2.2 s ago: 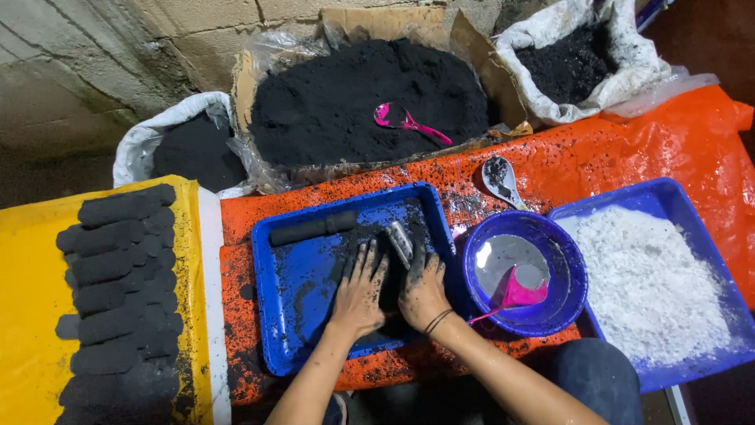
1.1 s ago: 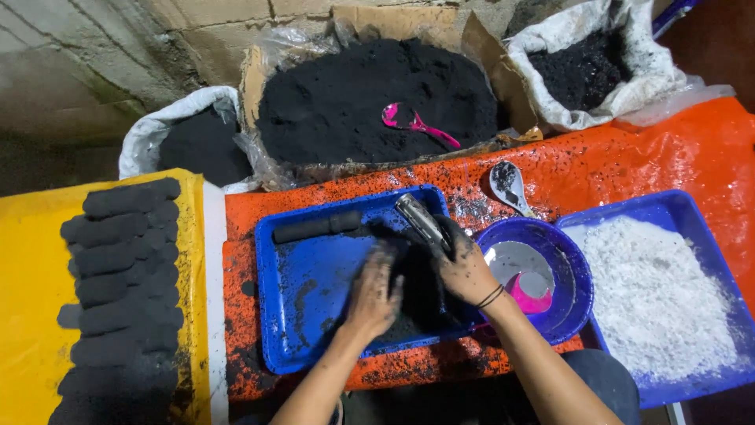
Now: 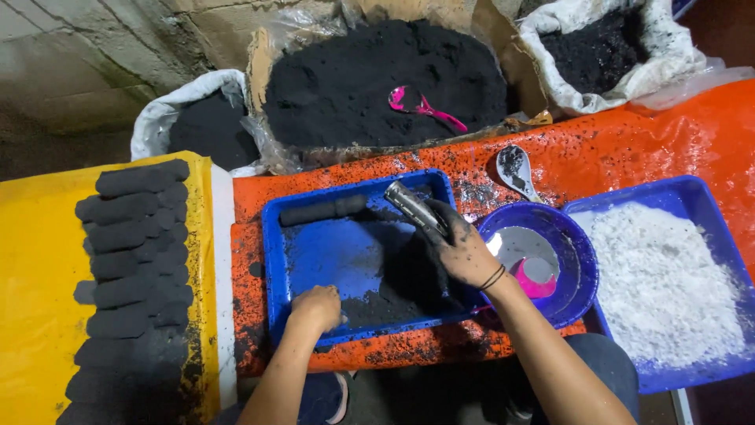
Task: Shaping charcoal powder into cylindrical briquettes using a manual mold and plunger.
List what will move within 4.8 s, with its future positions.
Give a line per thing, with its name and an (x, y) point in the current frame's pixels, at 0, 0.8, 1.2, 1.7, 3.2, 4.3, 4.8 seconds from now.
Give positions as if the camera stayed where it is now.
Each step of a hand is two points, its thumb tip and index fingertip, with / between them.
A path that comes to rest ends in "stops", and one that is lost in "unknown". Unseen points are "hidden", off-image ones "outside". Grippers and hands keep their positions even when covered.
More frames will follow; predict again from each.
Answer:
metal tube mold: (414, 209) (409, 210) (415, 211) (416, 206) (355, 264) (344, 244) (345, 243)
damp charcoal mixture: (410, 281) (410, 281) (412, 282) (437, 281) (390, 278) (409, 279) (407, 280)
left hand: (334, 309)/(333, 302) (355, 299)/(352, 277) (383, 316)/(385, 275) (424, 309)/(432, 266) (361, 281)/(361, 254) (333, 254)/(332, 252) (334, 232)/(341, 242)
right hand: (420, 232)/(422, 206) (420, 237)/(422, 208) (425, 233)/(427, 205) (425, 226)/(426, 199) (397, 304)/(387, 243) (429, 276)/(427, 272) (428, 276)/(427, 273)

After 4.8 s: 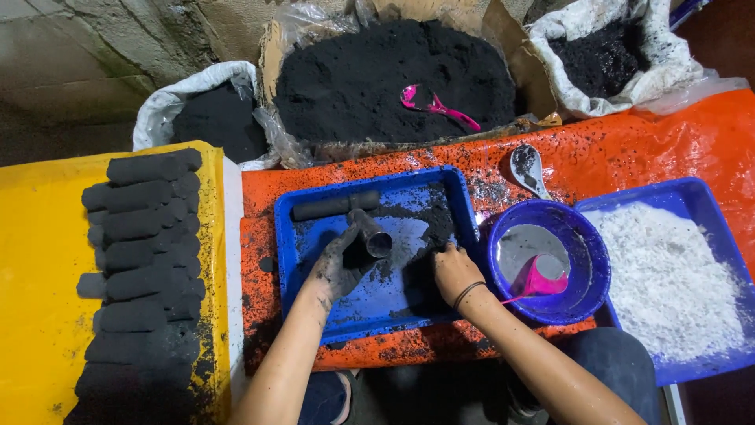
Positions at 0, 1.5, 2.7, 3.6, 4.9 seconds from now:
metal tube mold: (370, 234) (373, 285) (372, 278) stops
damp charcoal mixture: (425, 274) (420, 270) (399, 269) (416, 269) (395, 268)
left hand: (359, 222)/(367, 232) (373, 295)/(372, 267) (369, 287)/(375, 285) (386, 291)/(381, 275) (376, 284)/(377, 285)
right hand: (446, 270)/(445, 267) (437, 275)/(434, 257) (385, 279)/(379, 276) (403, 277)/(396, 260) (382, 277)/(377, 273)

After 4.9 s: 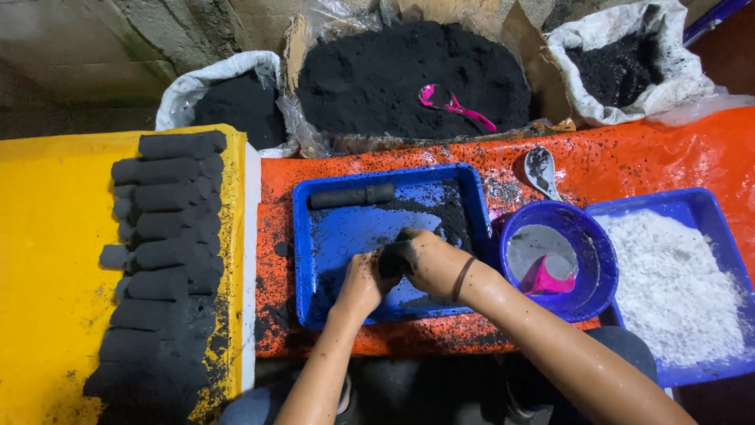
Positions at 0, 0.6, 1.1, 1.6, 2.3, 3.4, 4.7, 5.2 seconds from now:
damp charcoal mixture: (413, 254) (417, 257) (434, 266) (439, 268) (429, 264) (433, 269) (438, 267) (439, 263)
right hand: (399, 262)/(394, 259) (417, 262)/(410, 249) (437, 276)/(441, 277) (455, 272)/(456, 277) (402, 257)/(402, 251) (438, 290)/(437, 289) (451, 288)/(454, 272) (446, 256)/(450, 250)

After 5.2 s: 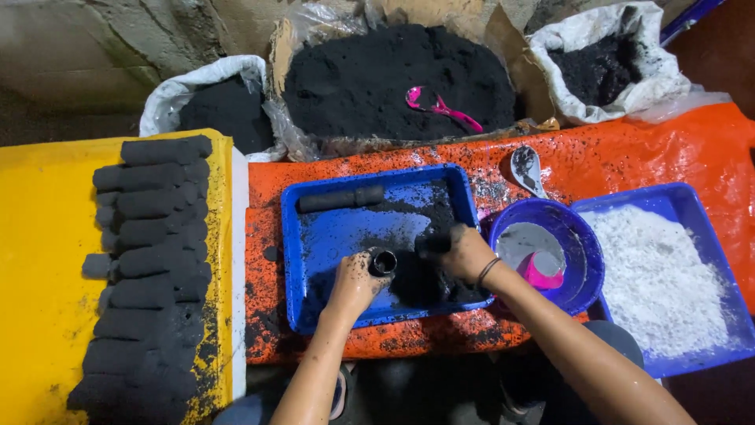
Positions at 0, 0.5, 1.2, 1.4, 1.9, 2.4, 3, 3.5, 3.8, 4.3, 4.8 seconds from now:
black cylindrical plunger: (341, 198) (341, 198) (341, 198) (341, 198) (341, 198) (341, 198) (341, 198) (339, 199) (367, 198) (392, 248) (388, 259)
damp charcoal mixture: (429, 262) (418, 268) stops
left hand: (393, 276)/(386, 264) (377, 278)/(378, 272) (381, 266)/(379, 285) (380, 263)/(374, 287) (380, 276)/(374, 270) (395, 277)/(384, 264) (376, 271)/(377, 268) (391, 268)/(378, 260) (394, 272)/(386, 261) (387, 273)/(376, 279) (388, 273)/(376, 284)
right hand: (436, 255)/(440, 249) (398, 262)/(394, 257) (399, 257)/(398, 259) (391, 257)/(394, 250) (405, 257)/(407, 249) (437, 264)/(437, 262) (393, 245)/(377, 230) (391, 211)/(378, 187) (380, 200)/(390, 174) (397, 265)/(404, 217) (391, 290)/(382, 235)

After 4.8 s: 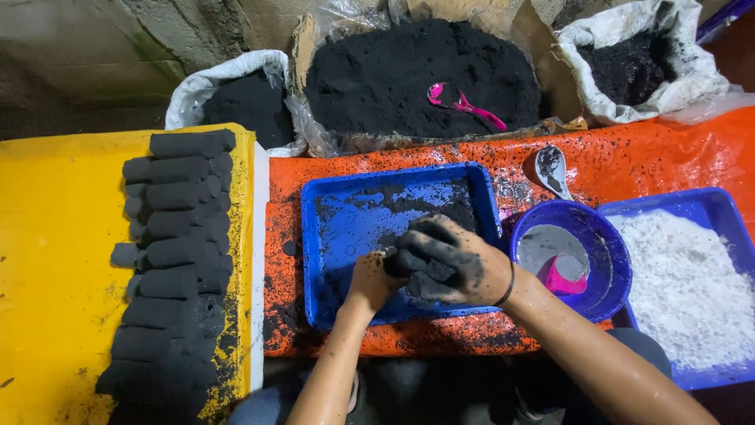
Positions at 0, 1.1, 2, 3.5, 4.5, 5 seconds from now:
metal tube mold: (395, 264) (399, 260) (404, 264) (389, 269) (390, 272) (381, 274)
black cylindrical plunger: (410, 260) (397, 246) (412, 242) (402, 240) (407, 248) (401, 247)
left hand: (405, 272)/(392, 282) (425, 228)/(422, 250) (461, 241)/(456, 258) (442, 244)/(440, 252) (433, 238)/(431, 251) (424, 231)/(424, 256)
right hand: (411, 290)/(404, 234) (367, 269)/(373, 217) (371, 268)/(379, 234) (372, 264)/(379, 249) (376, 259)/(382, 256) (374, 260)/(380, 262)

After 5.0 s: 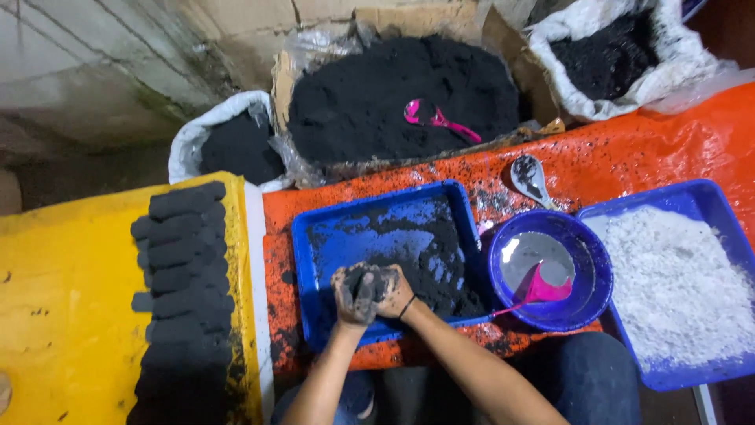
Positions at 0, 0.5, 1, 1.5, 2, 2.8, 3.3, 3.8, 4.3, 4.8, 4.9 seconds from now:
metal tube mold: (370, 294) (371, 294) (378, 295) (392, 281) (367, 280) (386, 260) (384, 270) (385, 275) (383, 275) (381, 266) (380, 266)
black cylindrical plunger: (360, 287) (364, 287) (370, 290) (409, 273) (396, 325) (401, 335) (402, 341) (403, 346) (403, 342) (400, 332) (401, 333)
left hand: (383, 269)/(386, 289) (376, 270)/(386, 295) (376, 271)/(389, 294) (369, 258)/(357, 230) (357, 239)/(362, 250) (403, 229)/(384, 243) (390, 250)/(396, 249) (393, 254)/(394, 259) (391, 253)/(394, 263) (388, 245)/(390, 256) (387, 247)/(389, 256)
right hand: (363, 282)/(369, 282) (365, 280)/(372, 285) (355, 295)/(365, 288) (385, 289)/(397, 276) (407, 361)/(382, 307) (406, 380)/(385, 290) (413, 381)/(384, 301) (414, 387)/(386, 302) (414, 383)/(387, 302) (410, 368)/(386, 290) (407, 371)/(383, 292)

